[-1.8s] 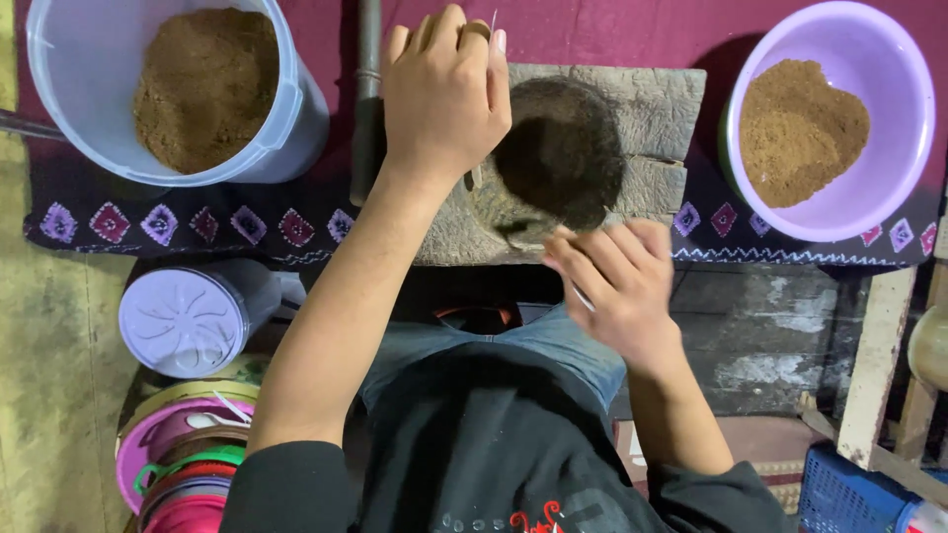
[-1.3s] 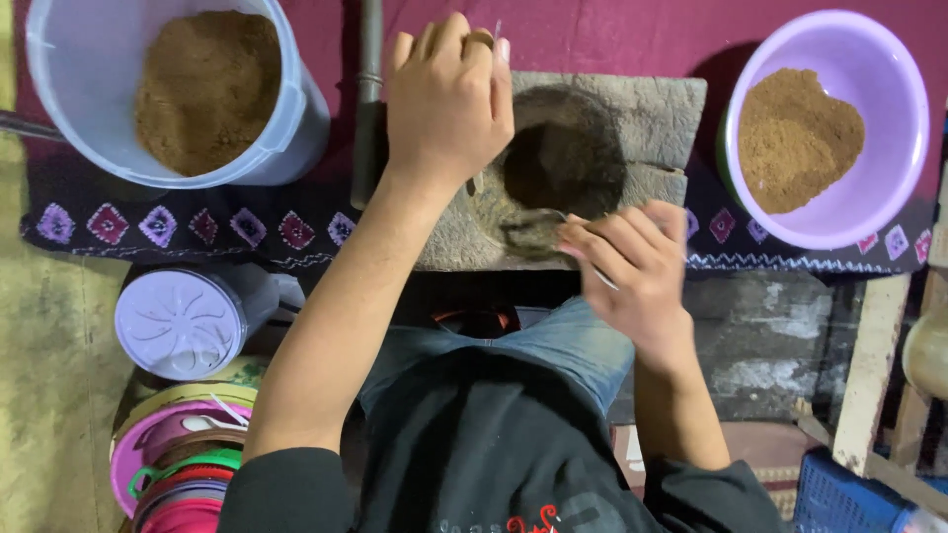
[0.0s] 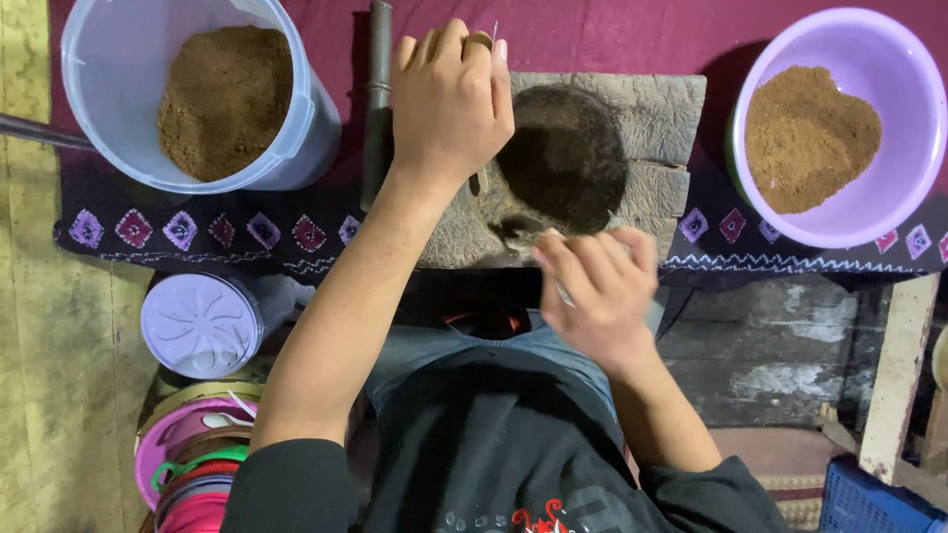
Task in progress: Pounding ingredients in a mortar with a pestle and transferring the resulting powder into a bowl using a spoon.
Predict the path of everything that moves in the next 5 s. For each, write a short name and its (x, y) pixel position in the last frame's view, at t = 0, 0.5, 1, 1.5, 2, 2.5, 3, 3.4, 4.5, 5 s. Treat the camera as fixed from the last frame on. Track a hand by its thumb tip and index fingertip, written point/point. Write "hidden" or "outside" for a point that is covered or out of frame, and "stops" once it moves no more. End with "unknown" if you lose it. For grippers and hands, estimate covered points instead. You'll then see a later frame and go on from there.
metal spoon: (539, 246) (533, 198) (525, 205) (519, 198) (519, 204) (533, 198) (541, 237) (552, 241) (575, 145) (593, 161)
metal spoon: (477, 178) (480, 178) (483, 174) (494, 154) (496, 153) (498, 159) (492, 164) (492, 168) (483, 180) (474, 184)
left hand: (494, 44)/(483, 73) (495, 45)/(483, 71) (494, 41)/(484, 67) (487, 32)/(487, 55) (491, 33)/(488, 48) (495, 38)/(491, 58) (491, 39)/(485, 48) (494, 40)/(488, 50) (492, 41)/(486, 50) (489, 45)/(484, 25)
right hand: (548, 242)/(544, 233) (551, 220)/(538, 196) (546, 206)/(541, 196) (532, 211)/(529, 192) (533, 226)/(527, 205) (545, 211)/(545, 196) (554, 248)/(546, 231) (563, 256)/(555, 242) (596, 160)/(582, 146) (617, 176)/(597, 163)

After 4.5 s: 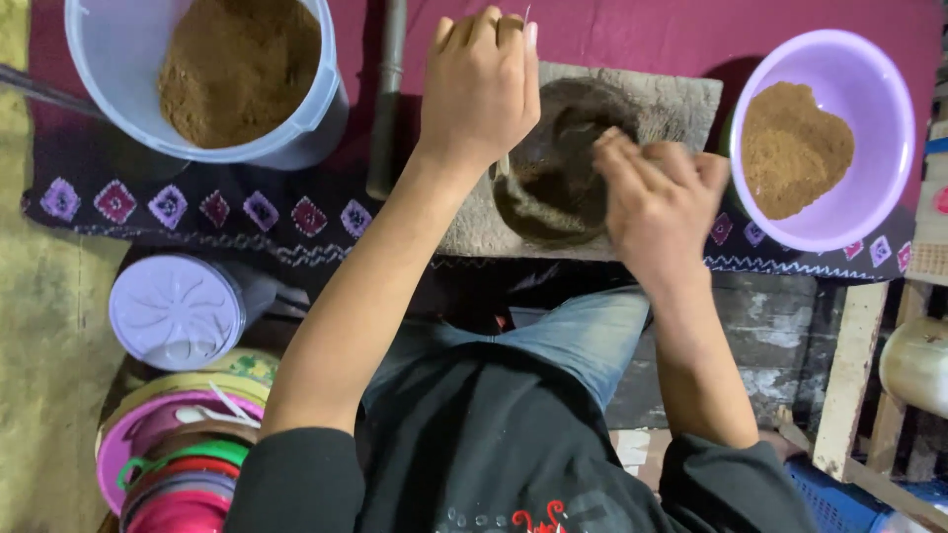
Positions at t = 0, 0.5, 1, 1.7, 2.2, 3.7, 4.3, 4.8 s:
metal spoon: (595, 136) (612, 154) (591, 179) (583, 186) (574, 134) (579, 139) (569, 195) (568, 216)
left hand: (529, 24)/(519, 34) (524, 29)/(519, 9) (526, 27)/(520, 24) (529, 29)/(522, 23) (535, 23)/(524, 47) (542, 16)/(530, 38) (544, 20)/(530, 49) (543, 15)/(529, 50)
right hand: (615, 153)/(602, 138) (634, 169)/(616, 155) (614, 184)/(600, 175) (611, 188)/(600, 182) (586, 143)/(580, 134) (614, 156)/(617, 162) (607, 207)/(612, 209) (608, 227)/(608, 225)

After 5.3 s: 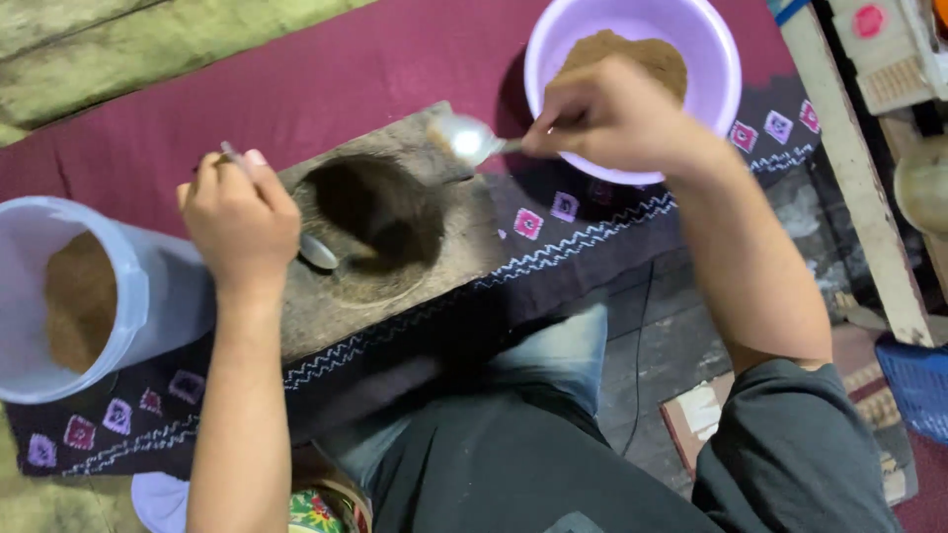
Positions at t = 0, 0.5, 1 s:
metal spoon: (492, 144) (680, 42) (661, 7)
right hand: (537, 151)/(540, 146) (705, 80)/(704, 75) (677, 27)/(673, 26)

